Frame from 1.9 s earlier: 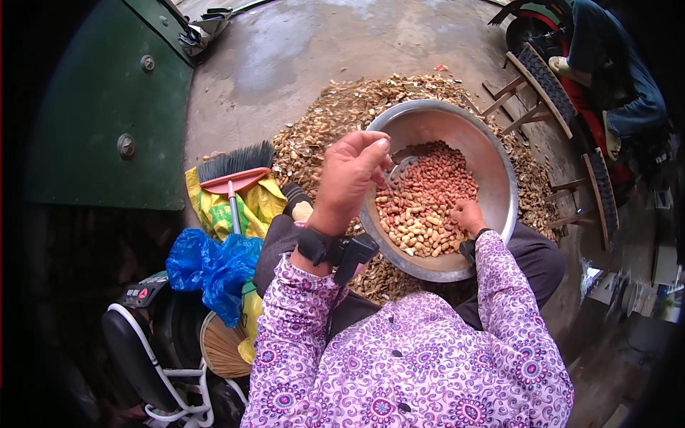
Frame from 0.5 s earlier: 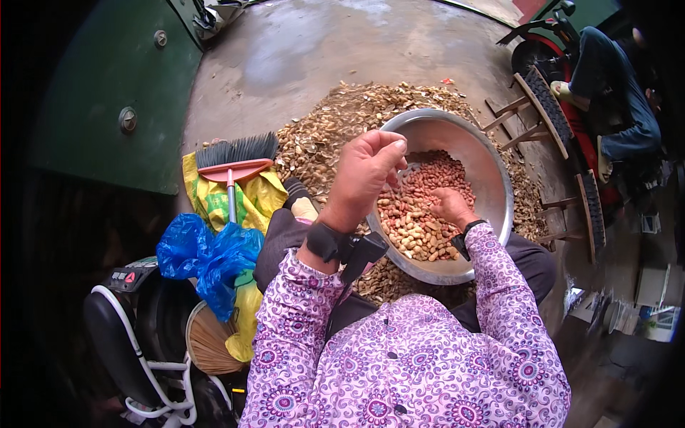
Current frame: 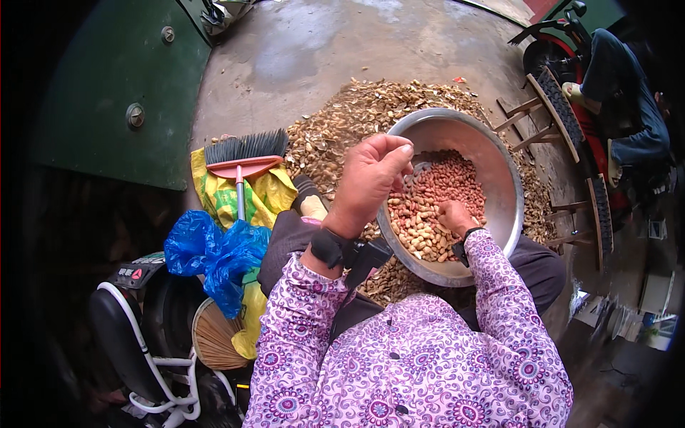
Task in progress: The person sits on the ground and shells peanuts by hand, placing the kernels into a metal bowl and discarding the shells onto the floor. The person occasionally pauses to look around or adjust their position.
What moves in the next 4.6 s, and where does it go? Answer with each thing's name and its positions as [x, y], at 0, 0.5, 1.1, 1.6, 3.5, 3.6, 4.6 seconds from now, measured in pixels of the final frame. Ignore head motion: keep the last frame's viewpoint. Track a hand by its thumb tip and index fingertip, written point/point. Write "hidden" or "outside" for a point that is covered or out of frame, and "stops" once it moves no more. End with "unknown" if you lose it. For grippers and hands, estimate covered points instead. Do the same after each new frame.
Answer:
left hand: [408, 148]/[413, 148] [423, 142]/[426, 145] [423, 148]/[425, 149] [415, 151]/[417, 151] [384, 168]/[388, 166] [383, 169]/[387, 167] [423, 156]/[425, 155]
right hand: [441, 215]/[441, 212] [455, 218]/[455, 219] [462, 203]/[462, 203] [439, 217]/[441, 214] [396, 205]/[396, 206] [395, 205]/[396, 204] [547, 203]/[531, 203]

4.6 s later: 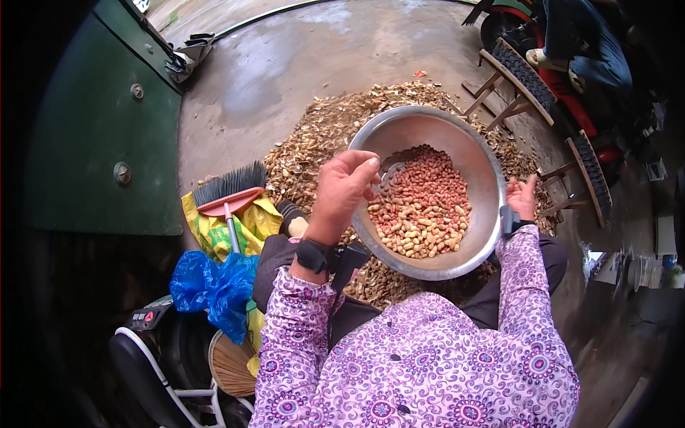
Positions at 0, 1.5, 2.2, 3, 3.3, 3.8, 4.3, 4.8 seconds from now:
left hand: [375, 160]/[379, 158] [364, 177]/[368, 174] [368, 185]/[371, 183] [269, 166]/[279, 158] [288, 155]/[297, 151] [364, 199]/[368, 191] [382, 192]/[388, 193] [392, 187]/[405, 187]
right hand: [532, 174]/[516, 178] [390, 244]/[383, 229] [424, 180]/[421, 175] [418, 199]/[418, 195] [420, 188]/[424, 191] [388, 184]/[383, 181] [381, 184]/[377, 186] [383, 166]/[377, 173]

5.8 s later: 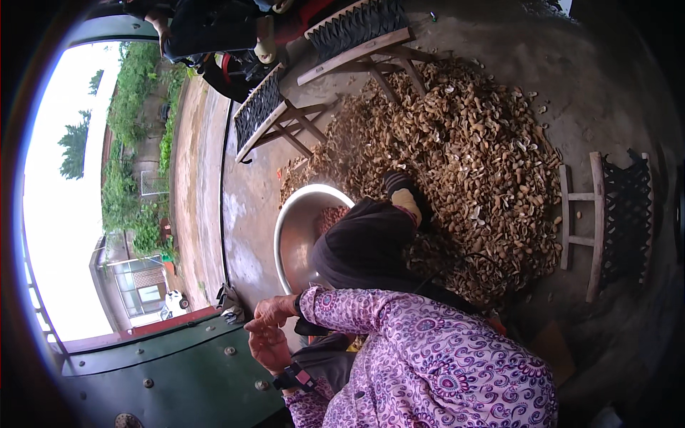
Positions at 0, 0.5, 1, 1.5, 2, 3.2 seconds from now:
peanut pod: hidden hidden [277, 315] [313, 280] [307, 267] [316, 271]
left hand: [251, 333]/[258, 331] [251, 336]/[256, 333] [281, 315]/[289, 316] [315, 284]/[323, 285] [307, 270]/[315, 274] [315, 281]/[322, 276]
right hand: [247, 328]/[263, 332] [243, 328]/[262, 331] [275, 313]/[287, 312] [311, 275]/[317, 277] [303, 261]/[310, 263] [311, 266]/[312, 266]

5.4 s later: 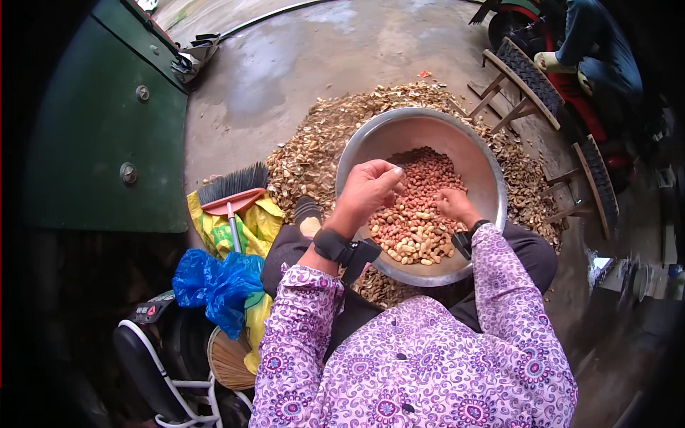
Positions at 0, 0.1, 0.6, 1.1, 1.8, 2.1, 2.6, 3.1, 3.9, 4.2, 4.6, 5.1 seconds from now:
peanut pod: hidden [435, 190] [441, 197] [440, 199] [432, 208] [431, 209] [434, 200] hidden hidden hidden hidden hidden
left hand: [400, 169]/[403, 178] [413, 176]/[413, 180] [441, 197]/[439, 198] [440, 198]/[440, 198] [435, 208]/[432, 210] [434, 212]/[431, 213] [432, 200]/[430, 203] [419, 181]/[421, 182] [396, 165]/[400, 170] stops
right hand: [439, 202]/[441, 203] [440, 193]/[440, 195] [447, 201]/[440, 186] [446, 204]/[446, 206] [436, 211]/[435, 217] [434, 212]/[431, 218] [439, 201]/[437, 213] [488, 166]/[484, 175] [444, 228]/[444, 226] [445, 227]/[445, 225] [481, 185]/[478, 186] [420, 209]/[417, 204]

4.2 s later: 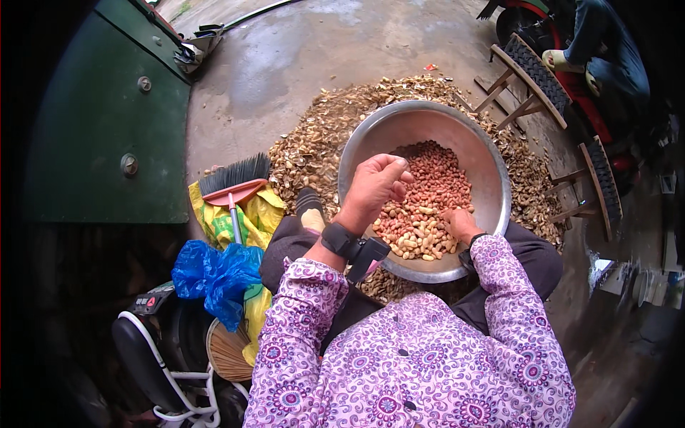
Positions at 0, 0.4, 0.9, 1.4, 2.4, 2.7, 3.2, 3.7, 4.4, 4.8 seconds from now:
left hand: [402, 158]/[405, 166] [405, 158]/[408, 163] [400, 161]/[405, 165] [407, 160]/[410, 165] [403, 171]/[406, 176] [407, 163]/[410, 170] [423, 166]/[440, 179] [431, 175]/[442, 185] [439, 187]/[438, 192] [435, 187]/[438, 186]
right hand: [448, 222]/[448, 220] [486, 181]/[483, 181] [423, 203]/[420, 198] [445, 236]/[440, 234] [431, 212]/[431, 214] [436, 214]/[435, 209] [429, 198]/[429, 191] [440, 192]/[443, 184] [443, 197]/[444, 191] [446, 190]/[448, 184]

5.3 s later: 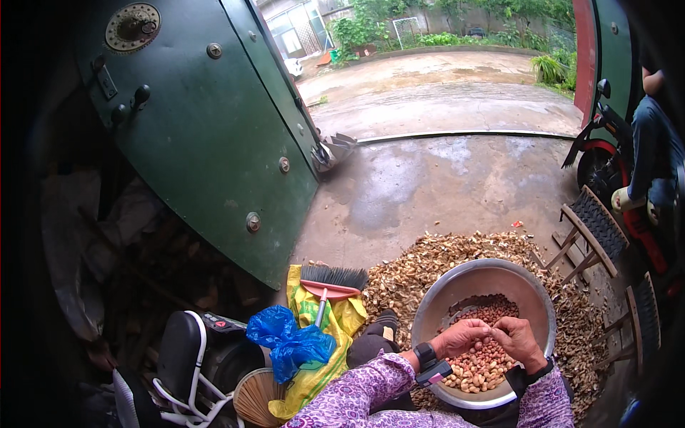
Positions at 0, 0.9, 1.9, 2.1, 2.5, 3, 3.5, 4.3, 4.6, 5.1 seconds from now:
peanut pod: [491, 330] [489, 341] [489, 341] [489, 341] [490, 339] hidden hidden [499, 318] stops
left hand: [487, 327]/[487, 331] [488, 349]/[488, 350] [488, 347]/[487, 350] [487, 348]/[487, 349] [489, 345]/[486, 347] [493, 335]/[493, 336] [494, 334]/[493, 335] [499, 319]/[493, 324] stops
right hand: [494, 332]/[496, 332] [491, 343]/[494, 343] [492, 340]/[497, 342] [491, 340]/[496, 341] [492, 337]/[496, 337] [479, 334]/[478, 312] [480, 331]/[474, 317] [504, 309]/[500, 314] [502, 309]/[501, 313] [499, 311]/[499, 318]

